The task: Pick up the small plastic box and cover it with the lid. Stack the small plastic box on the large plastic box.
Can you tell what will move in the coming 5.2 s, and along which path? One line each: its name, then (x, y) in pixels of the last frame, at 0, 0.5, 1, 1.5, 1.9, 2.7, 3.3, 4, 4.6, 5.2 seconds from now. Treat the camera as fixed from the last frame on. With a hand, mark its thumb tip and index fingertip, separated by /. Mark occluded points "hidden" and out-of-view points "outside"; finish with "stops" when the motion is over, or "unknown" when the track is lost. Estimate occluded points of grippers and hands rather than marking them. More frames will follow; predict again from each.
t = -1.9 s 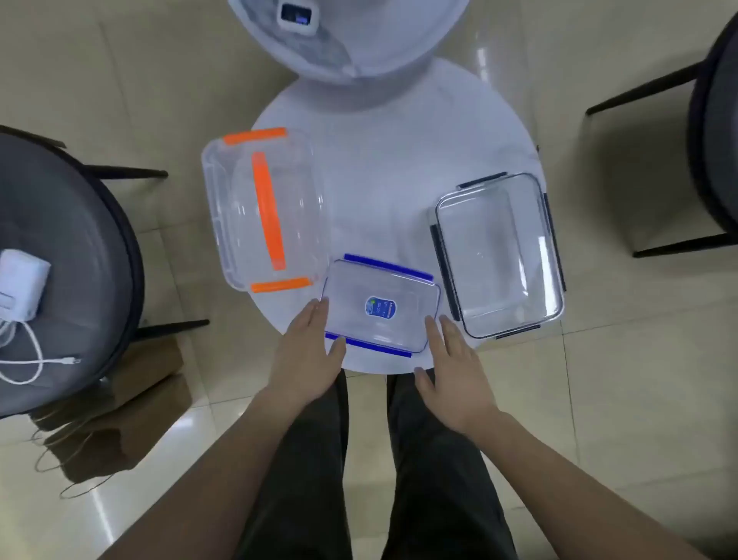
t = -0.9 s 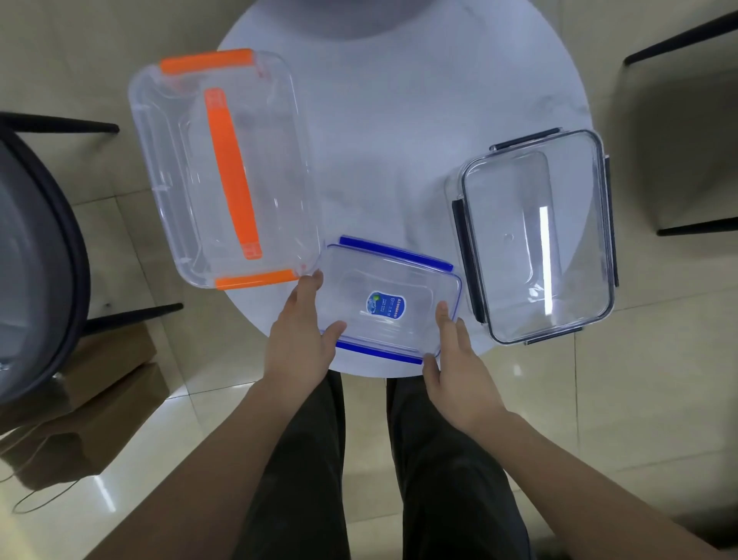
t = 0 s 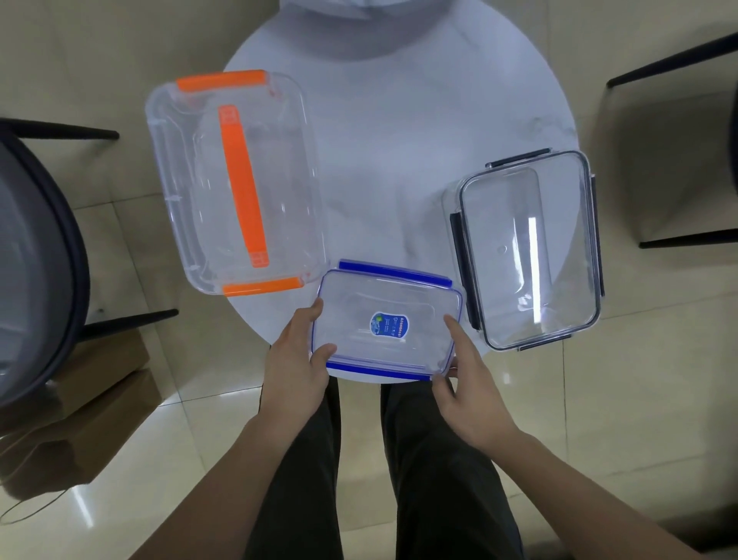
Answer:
small clear plastic box with blue latches: (387, 322) (397, 342) (410, 312) (435, 274) (437, 253) (421, 276) (311, 231) (196, 169) (205, 169) (229, 181)
left hand: (333, 344)/(316, 307) (325, 370)/(308, 324) (330, 329)/(285, 272) (336, 327)/(313, 287) (393, 359)/(343, 328) (360, 351)/(333, 287) (256, 323)/(235, 265) (152, 238)/(135, 215) (159, 216)/(140, 194) (140, 132)/(179, 184)
right hand: (420, 372)/(439, 318) (446, 390)/(469, 337) (484, 360)/(508, 310) (531, 304)/(624, 243) (421, 323)/(460, 279) (462, 324)/(475, 293) (368, 269)/(390, 237) (248, 193)/(277, 171) (249, 193)/(290, 168) (276, 119)/(296, 144)

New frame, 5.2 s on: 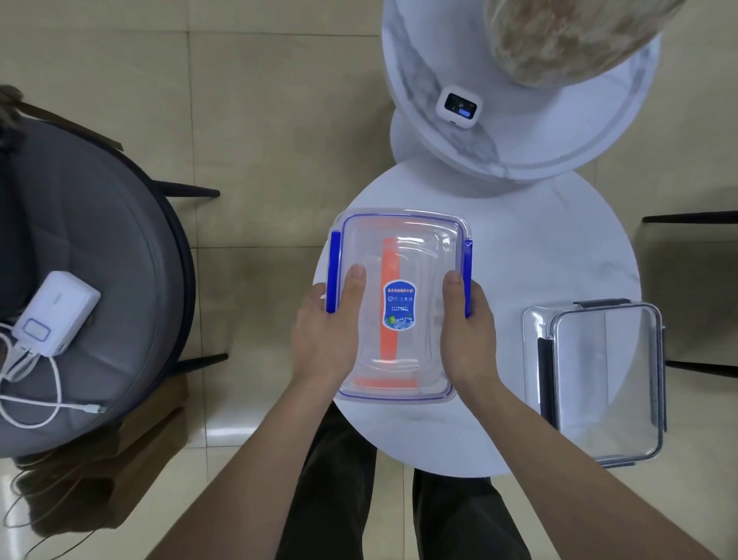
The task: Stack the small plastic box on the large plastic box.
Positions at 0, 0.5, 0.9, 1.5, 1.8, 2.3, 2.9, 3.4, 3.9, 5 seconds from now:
small clear plastic box with blue latches: (399, 305) (399, 305) (399, 305) (399, 304) (400, 304) (397, 308) (398, 306) (398, 304) (397, 305) (457, 328)
large clear plastic box with orange handle: (390, 300) (390, 300) (390, 300) (390, 300) (390, 300) (390, 300) (390, 300) (390, 300) (388, 307) (444, 323)
left hand: (354, 267)/(346, 292) (352, 261)/(339, 288) (355, 264)/(343, 290) (355, 274)/(343, 289) (356, 279)/(338, 275) (357, 311)/(326, 276) (358, 323)/(340, 295) (357, 322)/(332, 286) (356, 320)/(334, 287) (413, 353)/(384, 304)
right hand: (456, 273)/(443, 276) (453, 271)/(440, 280) (449, 271)/(437, 277) (451, 284)/(442, 292) (449, 284)/(469, 250) (436, 311)/(482, 261) (434, 321)/(441, 281) (436, 319)/(441, 286) (437, 319)/(441, 283) (512, 346)/(513, 301)

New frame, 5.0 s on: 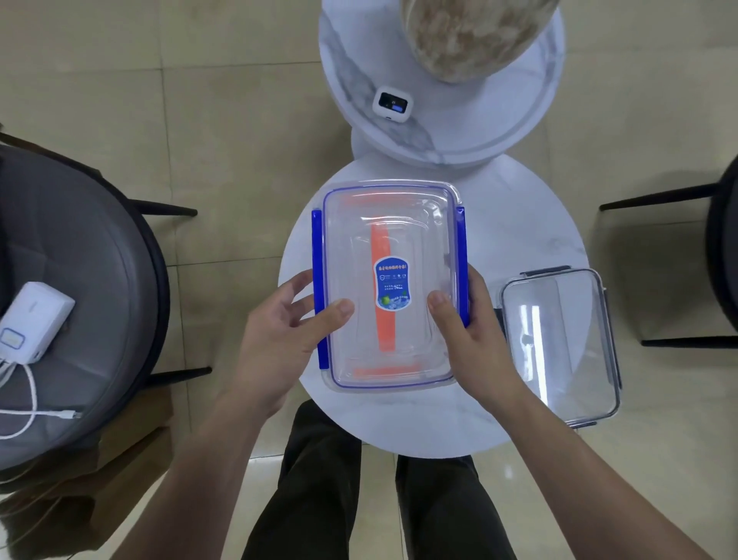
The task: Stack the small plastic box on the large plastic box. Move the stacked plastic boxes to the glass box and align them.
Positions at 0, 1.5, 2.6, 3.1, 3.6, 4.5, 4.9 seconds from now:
small clear plastic box with blue latches: (390, 284) (687, 346) (694, 372) (688, 363) stops
large clear plastic box with orange handle: (383, 285) (640, 336) (645, 360) (642, 352) stops
left hand: (346, 305)/(327, 273) (664, 372)/(571, 313) (680, 401)/(585, 352) (682, 389)/(586, 342) (678, 389)/(584, 342) (679, 392)/(585, 342) (674, 390)/(572, 338)
right hand: (434, 292)/(442, 259) outside/(729, 315) (737, 369)/(709, 345) (724, 359)/(698, 343) outside/(698, 347) outside/(688, 353) (732, 364)/(689, 346)

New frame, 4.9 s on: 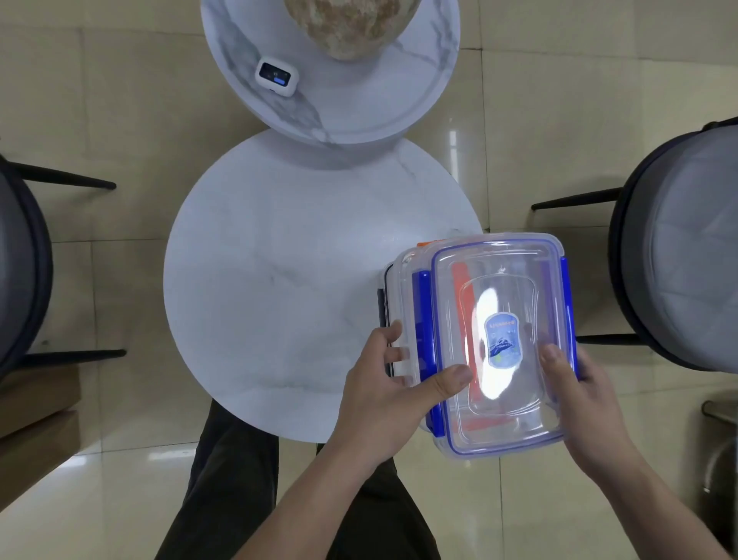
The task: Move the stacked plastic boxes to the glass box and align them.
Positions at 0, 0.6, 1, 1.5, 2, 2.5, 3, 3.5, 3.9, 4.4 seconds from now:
small clear plastic box with blue latches: (498, 343) (503, 339) (503, 339) (503, 339) (503, 339) (503, 339) (497, 331) (486, 301) (484, 283) (472, 278)
large clear plastic box with orange handle: (472, 333) (473, 333) (473, 333) (473, 333) (473, 333) (473, 333) (464, 325) (451, 302) (446, 288) (433, 282)
glass box with black latches: (449, 339) (449, 339) (449, 339) (449, 339) (449, 339) (449, 339) (432, 321) (418, 299) (410, 289) (399, 285)
left hand: (465, 366)/(409, 317) (388, 332)/(375, 315) (354, 322)/(341, 312) (386, 309)/(368, 295) (391, 299)/(379, 285) (391, 299)/(382, 290) (377, 302)/(366, 296) (361, 304)/(349, 300) (357, 294)/(343, 292) (355, 289)/(326, 259)
right hand: (546, 346)/(524, 330) (561, 407)/(559, 381) (428, 455)/(420, 452) (396, 386)/(383, 397) (392, 388)/(381, 396) (393, 389)/(381, 398) (390, 389)/(382, 397) (406, 376)/(403, 376) (413, 355)/(413, 353) (406, 348)/(405, 342)

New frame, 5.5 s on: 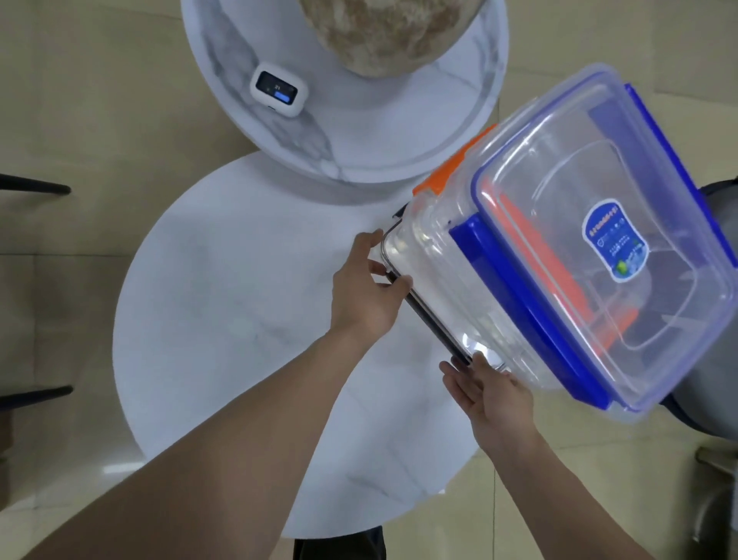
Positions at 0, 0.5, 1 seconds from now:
small clear plastic box with blue latches: (605, 242) (604, 221) (600, 212)
large clear plastic box with orange handle: (536, 254) (539, 239) (533, 230)
left hand: (406, 279)/(380, 239) (415, 265)/(387, 223) (405, 267)/(361, 230)

